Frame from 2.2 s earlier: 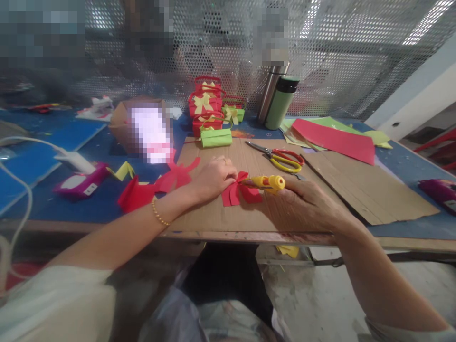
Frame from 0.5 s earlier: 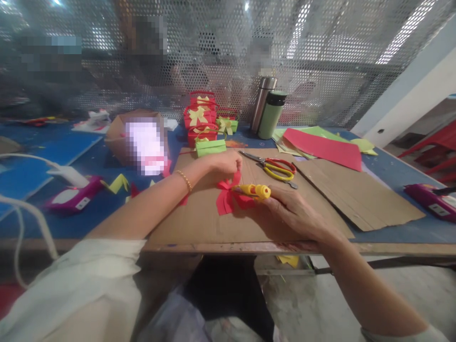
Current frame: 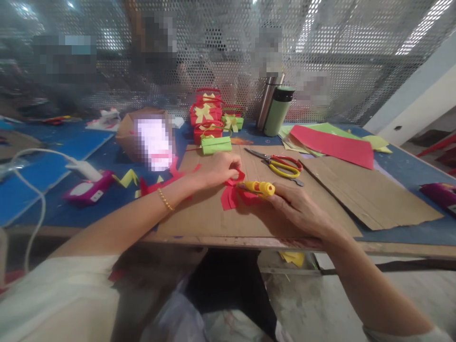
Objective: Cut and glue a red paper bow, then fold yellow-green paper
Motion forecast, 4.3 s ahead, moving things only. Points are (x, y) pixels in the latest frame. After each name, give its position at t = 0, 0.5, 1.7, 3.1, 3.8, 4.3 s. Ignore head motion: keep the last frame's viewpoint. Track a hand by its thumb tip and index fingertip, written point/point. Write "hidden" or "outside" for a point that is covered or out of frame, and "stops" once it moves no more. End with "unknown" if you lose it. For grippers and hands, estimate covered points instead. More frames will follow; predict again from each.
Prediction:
left hand: (234, 173)/(236, 175) (233, 181)/(236, 185) (232, 181)/(234, 181) (230, 184)/(229, 187) (226, 184)/(231, 182) (229, 180)/(230, 183)
right hand: (264, 194)/(265, 204) (265, 195)/(266, 205) (267, 192)/(268, 201) (269, 193)/(276, 206) stops

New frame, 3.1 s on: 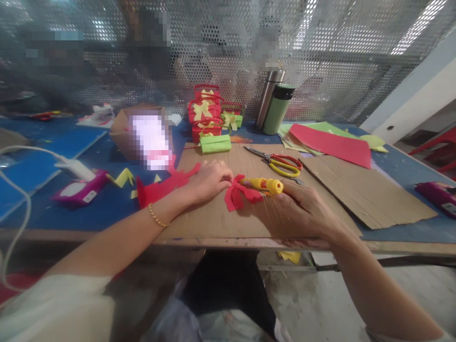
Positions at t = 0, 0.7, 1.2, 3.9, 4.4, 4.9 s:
left hand: (229, 183)/(229, 186) (226, 183)/(230, 181) (228, 180)/(229, 183) (222, 188)/(228, 198) (224, 189)/(228, 199) (214, 195)/(222, 193)

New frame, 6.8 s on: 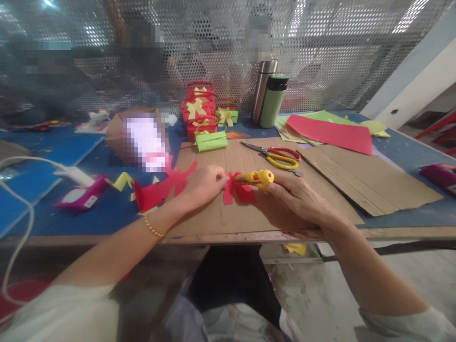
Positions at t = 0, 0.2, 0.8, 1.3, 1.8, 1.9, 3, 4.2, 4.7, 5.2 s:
yellow glue gun: (257, 178) (257, 178) (259, 177) (259, 178) (258, 176) (258, 177) (262, 176) (266, 174) (264, 178) (271, 172)
left hand: (223, 178)/(222, 188) (224, 179)/(220, 188) (223, 179)/(220, 188) (226, 178)/(222, 187) (228, 176)/(224, 186) (229, 176)/(224, 187) (224, 180)/(221, 188) (225, 182)/(221, 189) (225, 181)/(221, 189) (223, 175)/(226, 178)
right hand: (264, 183)/(264, 193) (265, 183)/(263, 193) (267, 182)/(265, 192) (266, 183)/(267, 195) (266, 182)/(267, 193) (266, 182)/(268, 194) (270, 181)/(270, 192) (273, 181)/(277, 194) (272, 183)/(276, 195) (283, 179)/(287, 192)

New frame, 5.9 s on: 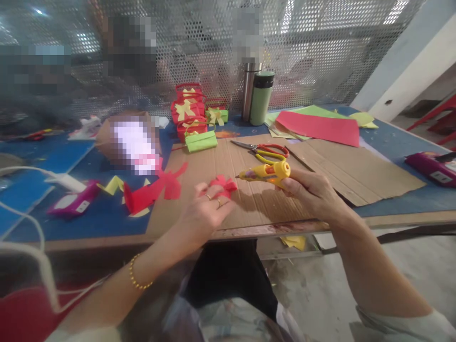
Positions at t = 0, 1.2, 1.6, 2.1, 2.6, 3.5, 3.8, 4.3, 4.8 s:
yellow glue gun: (269, 172) (253, 181) (254, 180) stops
left hand: (227, 206)/(234, 209) (222, 193)/(228, 194) (221, 188)/(222, 190) (219, 185)/(223, 188) (223, 185)/(224, 187) (223, 186)/(223, 187) (222, 186)/(223, 187) (222, 185)/(226, 186) (227, 183)/(230, 183)
right hand: (281, 180)/(279, 191) (262, 187)/(259, 196) (263, 185)/(269, 199) (263, 184)/(270, 199) (263, 184)/(268, 199) (263, 184)/(269, 197) stops

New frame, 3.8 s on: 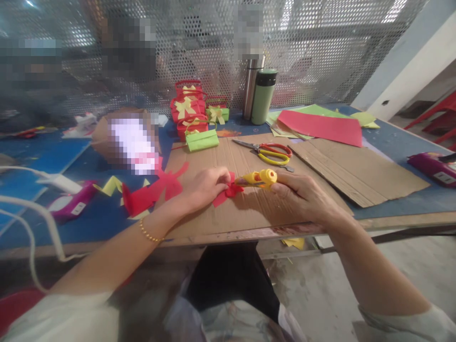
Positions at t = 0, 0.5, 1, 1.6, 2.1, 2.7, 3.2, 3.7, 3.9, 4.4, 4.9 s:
left hand: (225, 186)/(226, 187) (225, 185)/(229, 186) (230, 183)/(233, 183) (228, 184)/(229, 184) (230, 184)/(228, 190) (223, 175)/(224, 182) (224, 179)/(222, 184) unknown
right hand: (267, 184)/(277, 197) (271, 184)/(277, 197) (270, 183)/(274, 196) (271, 184)/(273, 196) (274, 182)/(280, 195) (269, 185)/(282, 197) (270, 184)/(285, 197) (276, 183)/(290, 195) (271, 188)/(287, 200) (268, 189)/(284, 200) (275, 191)/(286, 203)

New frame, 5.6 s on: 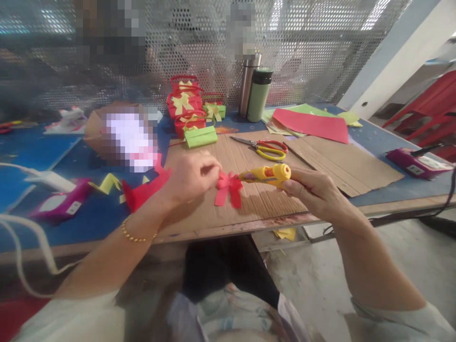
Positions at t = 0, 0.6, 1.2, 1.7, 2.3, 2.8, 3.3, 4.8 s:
yellow glue gun: (270, 174) (263, 177) (250, 176) (257, 154) (254, 167) (252, 171) (251, 173) (241, 164)
left hand: (218, 173)/(223, 181) (224, 182)/(224, 191) (220, 179)/(219, 184) (221, 174)/(215, 185) (224, 197)/(218, 189) (225, 195)/(219, 190) (224, 195)/(219, 190) (223, 211)/(220, 210)
right hand: (281, 182)/(287, 195) (271, 183)/(284, 195) (259, 181)/(274, 191) (265, 157)/(271, 170) (263, 165)/(269, 179) (261, 173)/(267, 183) (260, 174)/(269, 183) (250, 165)/(258, 175)

